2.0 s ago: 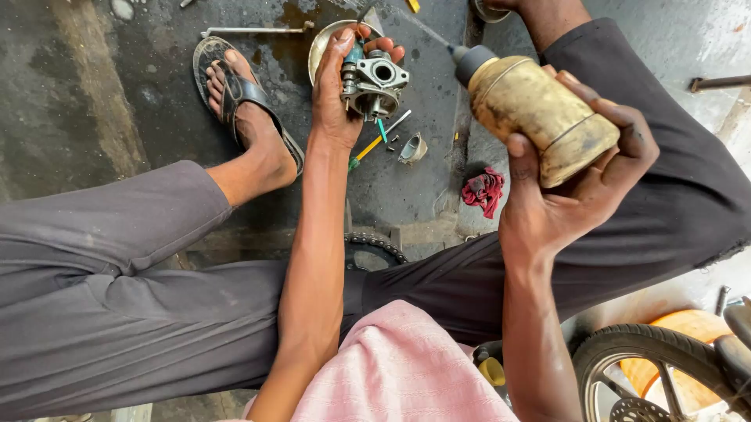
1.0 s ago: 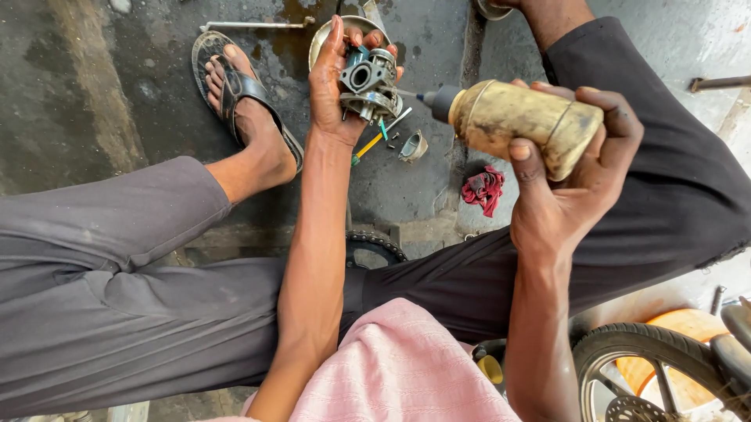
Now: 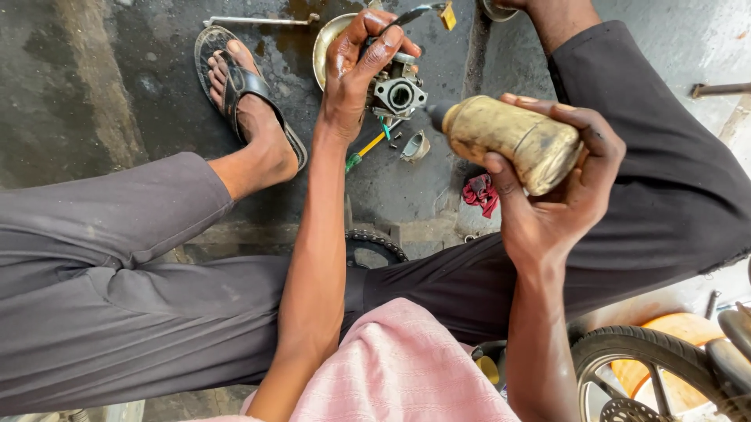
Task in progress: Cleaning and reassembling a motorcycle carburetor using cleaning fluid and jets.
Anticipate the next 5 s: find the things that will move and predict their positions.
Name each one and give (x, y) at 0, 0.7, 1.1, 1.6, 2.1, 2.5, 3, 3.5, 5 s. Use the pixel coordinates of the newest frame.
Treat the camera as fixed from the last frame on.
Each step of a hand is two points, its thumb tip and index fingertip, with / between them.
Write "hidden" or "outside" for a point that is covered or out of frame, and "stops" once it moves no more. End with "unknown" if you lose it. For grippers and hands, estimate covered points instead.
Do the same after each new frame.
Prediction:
metal carburetor body: (397, 90) (391, 86) (386, 88) (386, 97) (390, 111) (393, 114) (388, 95) (387, 89) (396, 62)
yellowed squeeze bottle with dark nozzle: (507, 141) (528, 131) (524, 128) (521, 134) (522, 141) (528, 143) (524, 141) (523, 139) (475, 144)
left hand: (393, 38)/(399, 49) (372, 28)/(384, 38) (358, 36)/(375, 54) (359, 33)/(383, 60) (366, 32)/(393, 66) (376, 36)/(399, 70) (372, 37)/(399, 52) (370, 40)/(392, 49) (364, 31)/(387, 27)
right hand: (481, 151)/(562, 117) (516, 153)/(601, 113) (510, 148)/(592, 104) (503, 150)/(586, 112) (506, 163)/(589, 121) (512, 163)/(598, 124) (508, 154)/(591, 119) (515, 153)/(587, 117) (445, 165)/(517, 129)

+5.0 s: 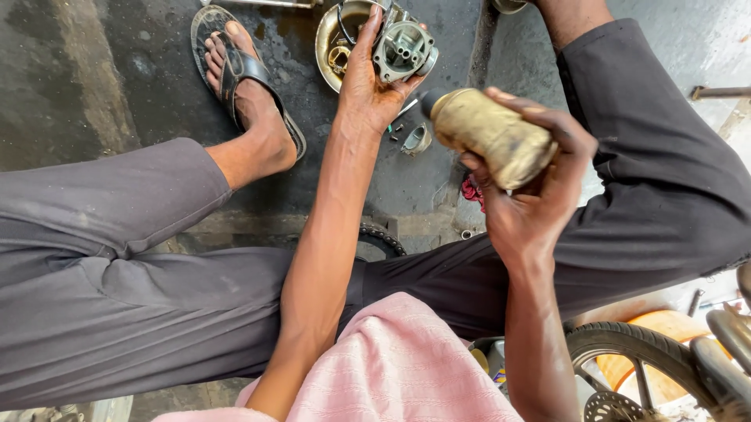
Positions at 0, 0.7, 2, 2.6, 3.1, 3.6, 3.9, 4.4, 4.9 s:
yellowed squeeze bottle with dark nozzle: (489, 136) (505, 132) (509, 127) (516, 127) (511, 128) (511, 129) (500, 135) (529, 125) (548, 119)
left hand: (373, 16)/(396, 14) (375, 20)/(395, 13) (370, 24)/(393, 16) (362, 30)/(385, 21) stops
right hand: (457, 157)/(535, 122) (471, 159)/(559, 127) (476, 154)/(567, 117) (488, 138)/(572, 113) (478, 143)/(565, 115) (480, 145)/(565, 116) (470, 166)/(559, 127) (500, 143)/(595, 115) (515, 132)/(610, 110)

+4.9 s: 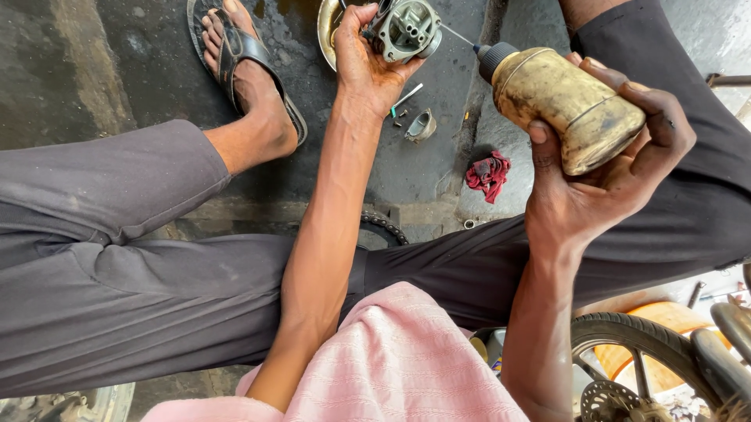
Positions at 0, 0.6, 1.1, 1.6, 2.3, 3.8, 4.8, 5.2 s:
metal carburetor body: (405, 29) (391, 28) (403, 20) (381, 23) (381, 24) stops
yellowed squeeze bottle with dark nozzle: (562, 107) (514, 119) (539, 112) (543, 113) (543, 115) (563, 109) (544, 110) (546, 109)
left hand: (365, 10)/(395, 1) (349, 2)/outside (367, 7)/(388, 0) (345, 2)/(410, 9) (349, 13)/(405, 15) (346, 6)/(406, 7) (354, 16)/(402, 9) (354, 14)/(404, 8)
right hand: (526, 120)/(628, 99) (479, 145)/(572, 110) (507, 127)/(606, 100) (508, 129)/(612, 108) (508, 144)/(618, 112) (529, 127)/(635, 108) (505, 133)/(610, 111) (508, 132)/(615, 110)

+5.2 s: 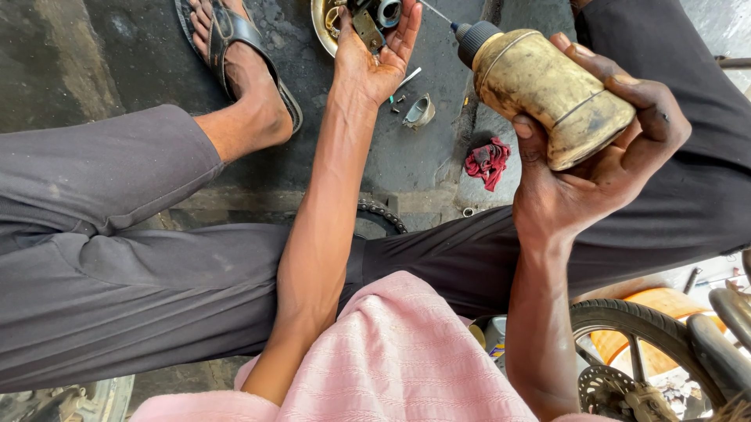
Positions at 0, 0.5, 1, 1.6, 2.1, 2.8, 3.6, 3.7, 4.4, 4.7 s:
metal carburetor body: (374, 16) (375, 15) (374, 14) (377, 18) (379, 24) (373, 33) (371, 34) (370, 33) (371, 20) (369, 19)
yellowed squeeze bottle with dark nozzle: (547, 94) (562, 93) (539, 101) (536, 103) (532, 108) (529, 109) (523, 109) (528, 104) (507, 111) (515, 101)
left hand: (346, 0)/outside (352, 0)/outside (354, 0)/outside (358, 5)/outside (368, 5)/(400, 1) (364, 8)/(395, 9) (364, 8)/(395, 7) (357, 5)/(394, 8) outside outside
right hand: (506, 119)/(619, 93) (524, 121)/(640, 76) (506, 125)/(602, 89) (504, 132)/(597, 90) (492, 140)/(590, 98) (485, 144)/(588, 98) (481, 141)/(579, 101) (487, 141)/(590, 93) (478, 128)/(567, 92) (481, 123)/(573, 83)

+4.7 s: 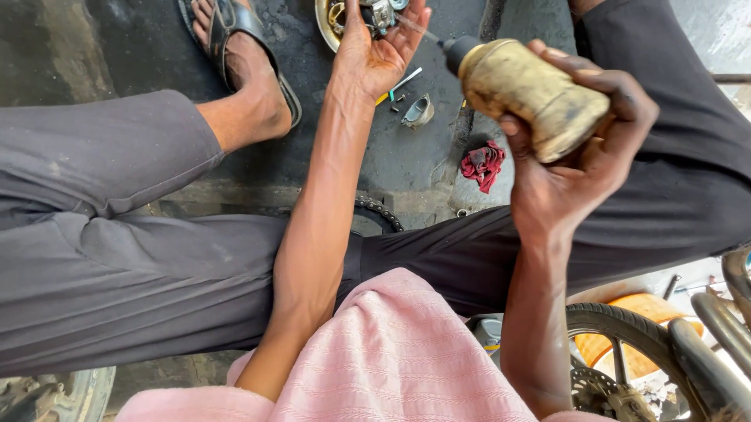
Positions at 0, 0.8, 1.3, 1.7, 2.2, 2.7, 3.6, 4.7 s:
metal carburetor body: (380, 14) outside (379, 0) outside outside outside outside outside
yellowed squeeze bottle with dark nozzle: (529, 96) (529, 97) (504, 92) (510, 71) (529, 61) (579, 52) (570, 67) (552, 59)
left hand: outside (400, 6)/outside (397, 23)/outside (393, 35)/outside (397, 4)/outside outside (364, 10)/outside outside
right hand: (494, 117)/(587, 81) (501, 116)/(588, 80) (483, 108)/(564, 74) (488, 95)/(570, 64) (523, 78)/(598, 43) (653, 61)/(602, 33) (650, 49)/(578, 46) (624, 26)/(551, 32)

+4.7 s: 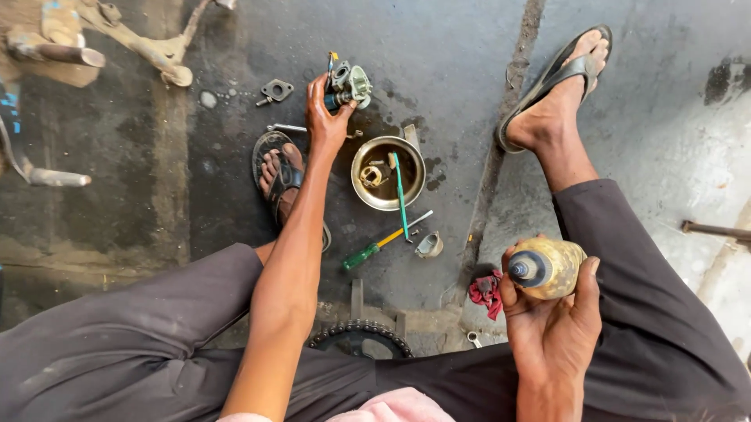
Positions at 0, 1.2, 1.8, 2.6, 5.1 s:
yellowed squeeze bottle with dark nozzle: (543, 267) (550, 257) (516, 210) (470, 192) (699, 376)
left hand: (355, 103)/(329, 73) (355, 99)/(335, 81) (361, 164)/(359, 160) (378, 167)/(368, 158) unknown
right hand: (601, 261)/(543, 240) (600, 262)/(547, 241) (520, 195)/(490, 202) (474, 175)/(461, 190) unknown

